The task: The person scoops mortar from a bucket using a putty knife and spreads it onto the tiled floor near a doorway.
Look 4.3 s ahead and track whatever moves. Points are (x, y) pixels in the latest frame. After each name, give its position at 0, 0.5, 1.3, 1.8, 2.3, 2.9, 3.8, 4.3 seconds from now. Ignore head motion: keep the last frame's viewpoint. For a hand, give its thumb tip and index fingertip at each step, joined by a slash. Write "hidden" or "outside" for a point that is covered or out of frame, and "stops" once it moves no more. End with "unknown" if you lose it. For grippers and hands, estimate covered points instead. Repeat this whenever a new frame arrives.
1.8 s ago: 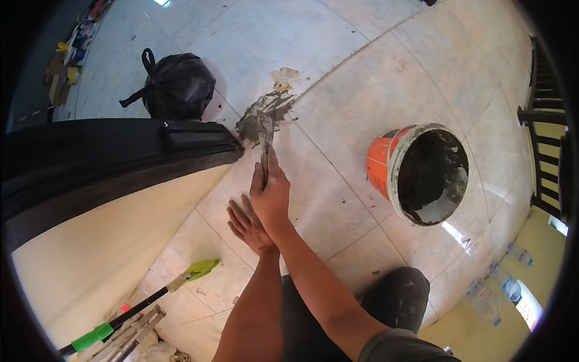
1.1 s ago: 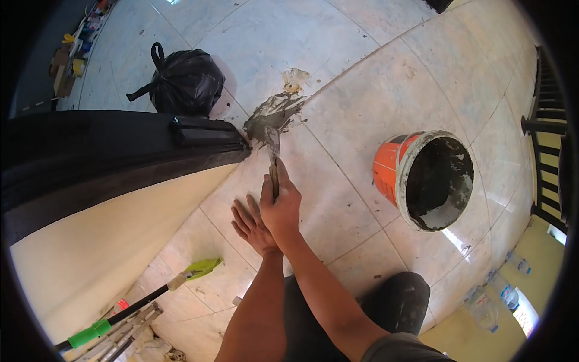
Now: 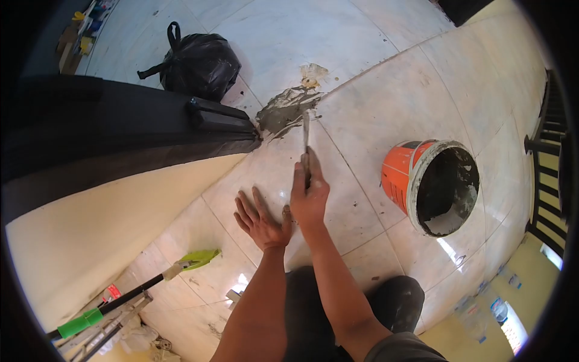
metal putty knife: (307, 148) (304, 188) (447, 235) (444, 264) (370, 245) (302, 135) (284, 137) (296, 129)
right hand: (299, 165)/(307, 149) (308, 208)/(298, 190) (437, 263)/(449, 244) (437, 284)/(447, 267) (368, 271)/(375, 251) (300, 145)/(302, 142) (286, 149)/(291, 139) (295, 142)/(301, 134)

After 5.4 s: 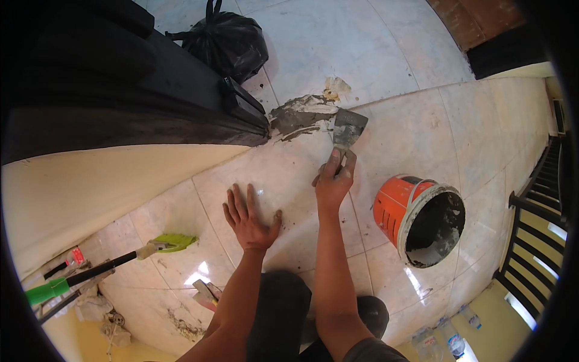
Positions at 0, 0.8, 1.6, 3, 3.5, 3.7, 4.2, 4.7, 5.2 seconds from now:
metal putty knife: (343, 144) (327, 144) (302, 146) (277, 152) (283, 148) (291, 145) (280, 151) (446, 261) (424, 229)
left hand: (278, 212)/(248, 186) (277, 213)/(249, 186) (276, 212)/(247, 186) (263, 203)/(250, 184) (263, 206)/(250, 186) unknown
right hand: (334, 152)/(335, 150) (313, 162)/(333, 138) (285, 173)/(306, 150) (254, 188)/(280, 161) (257, 185)/(282, 158) (263, 177)/(290, 152) (260, 184)/(284, 160) (429, 293)/(450, 267) (423, 240)/(422, 238)

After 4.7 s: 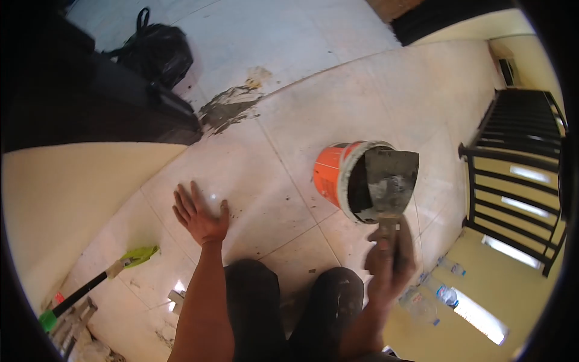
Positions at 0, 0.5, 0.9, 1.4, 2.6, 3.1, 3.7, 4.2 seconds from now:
metal putty knife: (390, 206) (365, 187) (360, 179) (360, 177) (369, 199) (338, 197) (253, 132) (254, 130)
right hand: (383, 241)/(398, 212) (367, 197)/(367, 195) (357, 191)/(355, 190) (360, 179)/(355, 184) (366, 223)/(375, 207) (322, 223)/(332, 206) (253, 148)/(257, 136) (253, 148)/(257, 136)

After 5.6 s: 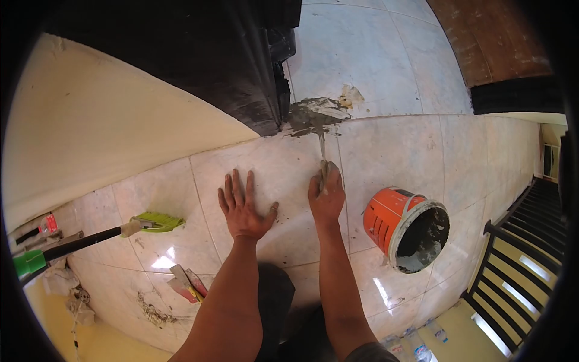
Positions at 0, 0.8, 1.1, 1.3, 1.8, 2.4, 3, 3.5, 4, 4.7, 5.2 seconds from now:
metal putty knife: (323, 155) (321, 154) (322, 154) (325, 155) (337, 148) (338, 137) (351, 130) (363, 127) (332, 138) (337, 141) (350, 137)
right hand: (319, 175)/(327, 163) (320, 175)/(327, 162) (320, 173)/(327, 160) (322, 173)/(329, 161) (333, 164)/(340, 156) (353, 147)/(351, 132) (364, 140)/(364, 133) (364, 142)/(370, 138) (329, 146)/(339, 151) (333, 146)/(339, 153) (346, 142)/(350, 151)

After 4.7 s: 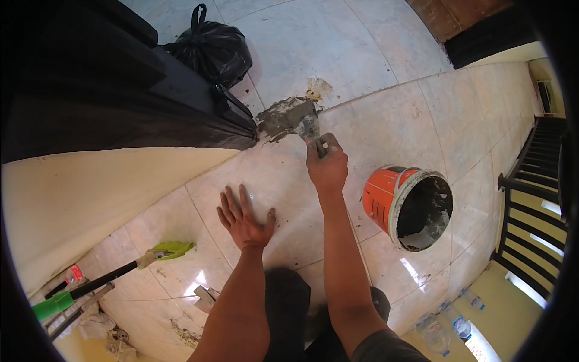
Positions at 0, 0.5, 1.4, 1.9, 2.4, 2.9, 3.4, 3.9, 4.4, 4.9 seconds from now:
metal putty knife: (312, 136) (323, 129) (300, 135) (304, 130) (309, 133) (314, 131) (320, 131) (310, 132) (300, 137) (309, 152)
right hand: (309, 142)/(318, 147) (321, 135)/(328, 142) (295, 141)/(306, 140) (300, 136)/(309, 140) (305, 139)/(314, 144) (309, 140)/(316, 145) (313, 139)/(320, 147) (309, 155)/(313, 131) (307, 165)/(301, 137) (312, 183)/(310, 151)

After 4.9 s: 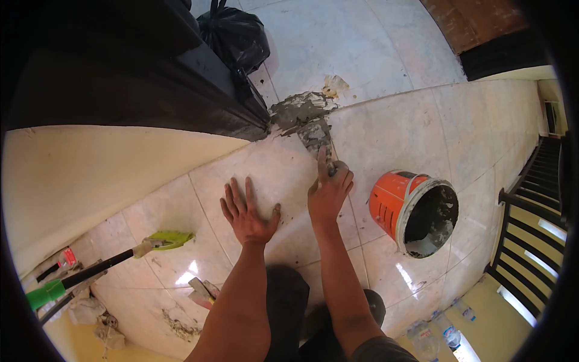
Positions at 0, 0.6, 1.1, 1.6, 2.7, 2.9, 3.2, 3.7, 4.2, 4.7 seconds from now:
metal putty knife: (321, 149) (323, 152) (325, 135) (329, 133) (335, 137) (314, 128) (329, 137) (301, 130) (334, 135) (315, 136)
right hand: (321, 181)/(322, 148) (322, 182)/(324, 149) (326, 140)/(323, 144) (325, 135)/(327, 140) (328, 140)/(334, 144) (311, 134)/(321, 134) (321, 139)/(332, 143) (293, 133)/(307, 131) (328, 136)/(337, 142) (309, 138)/(313, 145)

